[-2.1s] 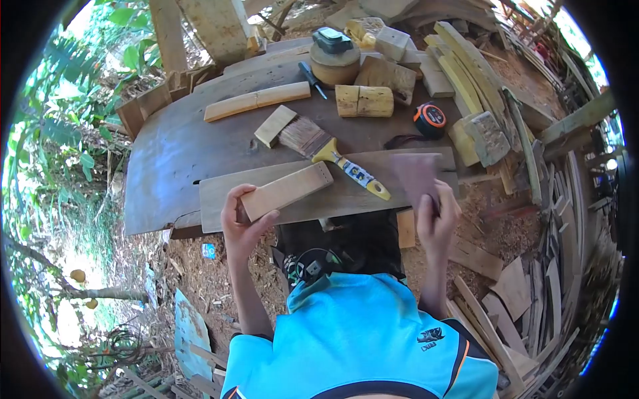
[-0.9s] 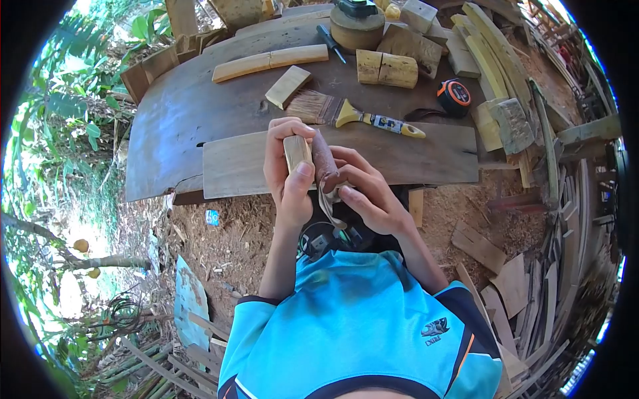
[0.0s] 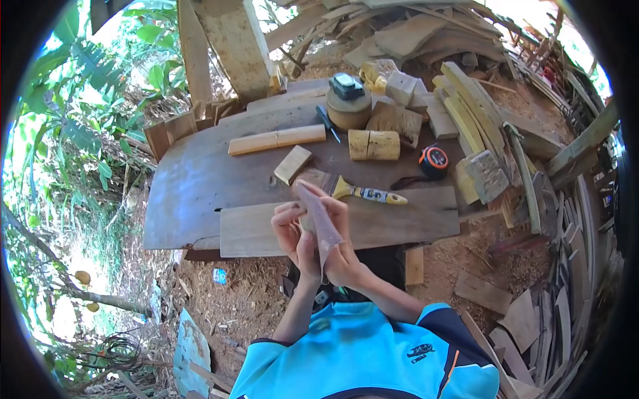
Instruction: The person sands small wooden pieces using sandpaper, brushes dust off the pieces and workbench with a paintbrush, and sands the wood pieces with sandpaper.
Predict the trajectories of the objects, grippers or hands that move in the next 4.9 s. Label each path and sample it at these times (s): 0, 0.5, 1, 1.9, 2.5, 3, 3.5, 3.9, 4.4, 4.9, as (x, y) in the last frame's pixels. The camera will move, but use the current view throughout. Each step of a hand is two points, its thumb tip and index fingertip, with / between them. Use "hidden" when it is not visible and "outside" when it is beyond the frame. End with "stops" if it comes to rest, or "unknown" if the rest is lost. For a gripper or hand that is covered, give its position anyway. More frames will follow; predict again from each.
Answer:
rectangular wooden block: (308, 223) (293, 234) (302, 224) (327, 218) (323, 221) (320, 223) (321, 219) (322, 216) (295, 228) (285, 223)
folded maroon sandpaper: (321, 224) (303, 218) (308, 220) (338, 191) (294, 232) (296, 189) (296, 241) (334, 207) (324, 201) (318, 210)
left hand: (308, 233)/(297, 212) (286, 235)/(280, 217) (302, 231)/(295, 218) (305, 208)/(315, 211) (293, 200)/(306, 209) (300, 197)/(310, 193) (292, 194)/(306, 186) (302, 193)/(314, 204) (303, 231)/(295, 207) (264, 221)/(271, 205)
right hand: (322, 232)/(312, 199) (302, 219)/(293, 188) (305, 226)/(290, 180) (327, 204)/(308, 194) (301, 241)/(283, 171) (300, 220)/(270, 165) (310, 250)/(258, 215) (310, 193)/(285, 158) (336, 179)/(316, 163) (333, 214)/(312, 183)

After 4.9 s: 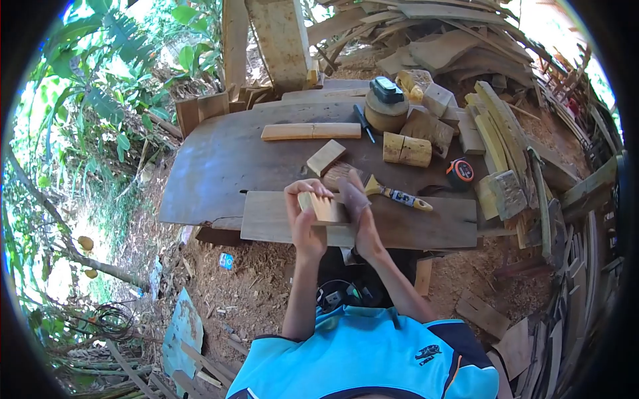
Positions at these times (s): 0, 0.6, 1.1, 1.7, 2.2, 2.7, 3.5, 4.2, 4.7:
rectangular wooden block: (323, 209) (335, 202) (345, 196) (329, 206) (316, 219) (312, 224) (334, 200) (315, 198) (306, 200)
folded maroon sandpaper: (352, 202) (360, 215) (357, 204) (346, 207) (334, 201) (326, 207) (292, 228) (328, 192) (319, 201)
left hand: (304, 204)/(311, 190) (337, 187)/(342, 194) (326, 176)/(335, 188) (311, 190)/(321, 194) (290, 206)/(304, 210) (285, 213)/(299, 217) (273, 202)/(284, 208) (318, 191)/(311, 180) (298, 177)/(289, 157)
right hand: (368, 208)/(348, 177) (361, 218)/(346, 163) (358, 190)/(343, 165) (348, 208)/(337, 179) (338, 207)/(330, 180) (329, 213)/(323, 182) (304, 223)/(293, 190) (330, 197)/(321, 173) (326, 206)/(317, 167)

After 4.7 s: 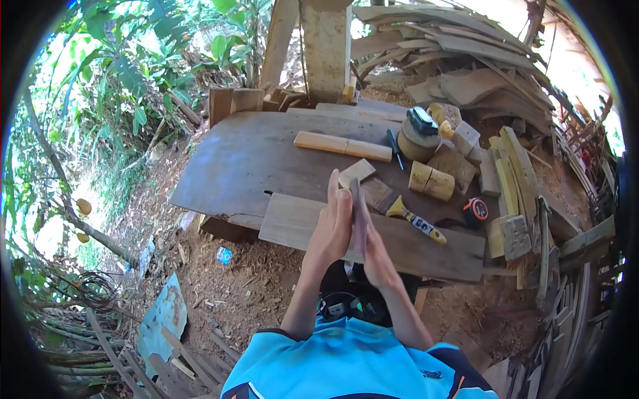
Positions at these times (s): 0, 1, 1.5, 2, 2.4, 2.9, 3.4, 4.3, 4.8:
rectangular wooden block: (342, 213) (325, 212) (316, 216) (318, 216) (347, 230) (345, 230) (347, 229) (345, 209) (326, 204)
folded maroon sandpaper: (358, 217) (342, 219) (353, 234) (339, 219) (319, 208) (301, 207) (325, 217) (330, 211) (321, 182)
left hand: (344, 191)/(331, 169) (348, 214)/(330, 186) (337, 224)/(324, 207) (370, 229)/(371, 209) (329, 214)/(321, 188) (320, 212)/(312, 189) (359, 238)/(364, 212) (316, 212)/(319, 192) (318, 184)/(322, 165)
right hand: (368, 223)/(359, 185) (346, 233)/(343, 200) (360, 260)/(380, 208) (356, 260)/(377, 206) (359, 252)/(374, 214) (362, 256)/(369, 228) (363, 257)/(376, 225) (338, 229)/(347, 199) (324, 218)/(328, 190)

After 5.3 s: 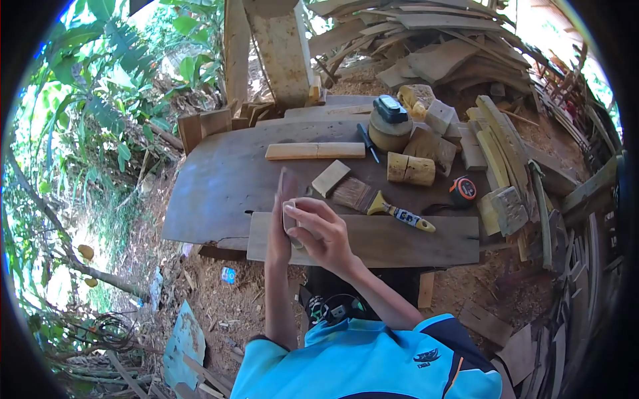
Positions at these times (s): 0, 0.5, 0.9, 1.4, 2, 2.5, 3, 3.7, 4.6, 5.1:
rectangular wooden block: (292, 221) (299, 223) (294, 218) (282, 219) (266, 221) (282, 230) (308, 239) (323, 232) (307, 238) (309, 241)
folded maroon sandpaper: (288, 196) (293, 224) (287, 207) (285, 216) (244, 222) (275, 213) (281, 207) (292, 210) (275, 219) (267, 220)
left hand: (279, 211)/(283, 193) (284, 219)/(288, 191) (274, 204)/(282, 176) (276, 224)/(280, 204) (235, 237)/(234, 191) (261, 223)/(272, 207) (292, 222)/(304, 213) (313, 216)/(305, 224) (283, 208)/(286, 213) (287, 221)/(289, 222)
right hand: (291, 233)/(289, 208) (298, 235)/(297, 213) (293, 228)/(292, 204) (282, 235)/(278, 212) (272, 244)/(264, 219) (290, 244)/(285, 225) (304, 245)/(298, 236) (306, 242)/(302, 234) (315, 252)/(315, 238) (325, 254)/(328, 243)

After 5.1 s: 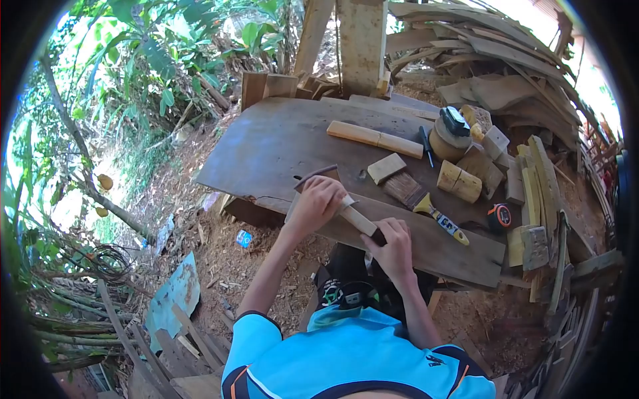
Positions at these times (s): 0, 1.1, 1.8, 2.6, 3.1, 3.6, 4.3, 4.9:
rectangular wooden block: (356, 219) (369, 224) (372, 224) (371, 222) (372, 224) (374, 225) (362, 215) (351, 206)
folded maroon sandpaper: (321, 188) (347, 200) (350, 201) (345, 196) (377, 219) (340, 195) (381, 218) (385, 223)
left hand: (342, 195)/(342, 196) (357, 220)/(365, 208) (358, 218)/(366, 206) (349, 216)/(359, 205) (379, 232)/(389, 225) (349, 213)/(358, 203) (386, 232)/(394, 223) (348, 215)/(349, 197)
right hand: (368, 237)/(374, 226) (430, 252)/(434, 241) (405, 235)/(423, 246) (382, 241)/(389, 229) (388, 246)/(394, 235) (390, 246)/(396, 237) (394, 239)/(404, 223) (401, 241)/(409, 232)

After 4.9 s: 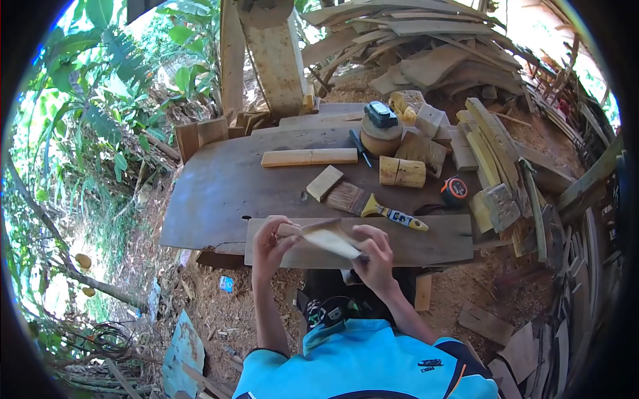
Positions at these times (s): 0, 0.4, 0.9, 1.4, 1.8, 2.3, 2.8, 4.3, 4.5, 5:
rectangular wooden block: (295, 232) (326, 238) (317, 245) (313, 244) (318, 250) (315, 245) (313, 240) (326, 238) (340, 231) (339, 234)
folded maroon sandpaper: (330, 238) (345, 240) (339, 243) (336, 244) (333, 243) (339, 248) (333, 259) (350, 242) (343, 255) (360, 250)
left hand: (295, 241)/(290, 224) (319, 231)/(321, 229) (301, 240)/(301, 243) (295, 243)/(297, 245) (308, 240)/(307, 239) (315, 244)/(314, 246) (295, 242)/(290, 236) (304, 226)/(312, 233) (312, 231)/(312, 229) (324, 222)/(319, 215)
right hand: (353, 251)/(356, 240) (346, 252)/(335, 227) (332, 251)/(321, 234) (333, 257)/(320, 237) (334, 259)/(319, 228) (344, 266)/(324, 233) (333, 283)/(315, 241) (342, 269)/(332, 221) (344, 280)/(332, 228) (354, 274)/(345, 222)

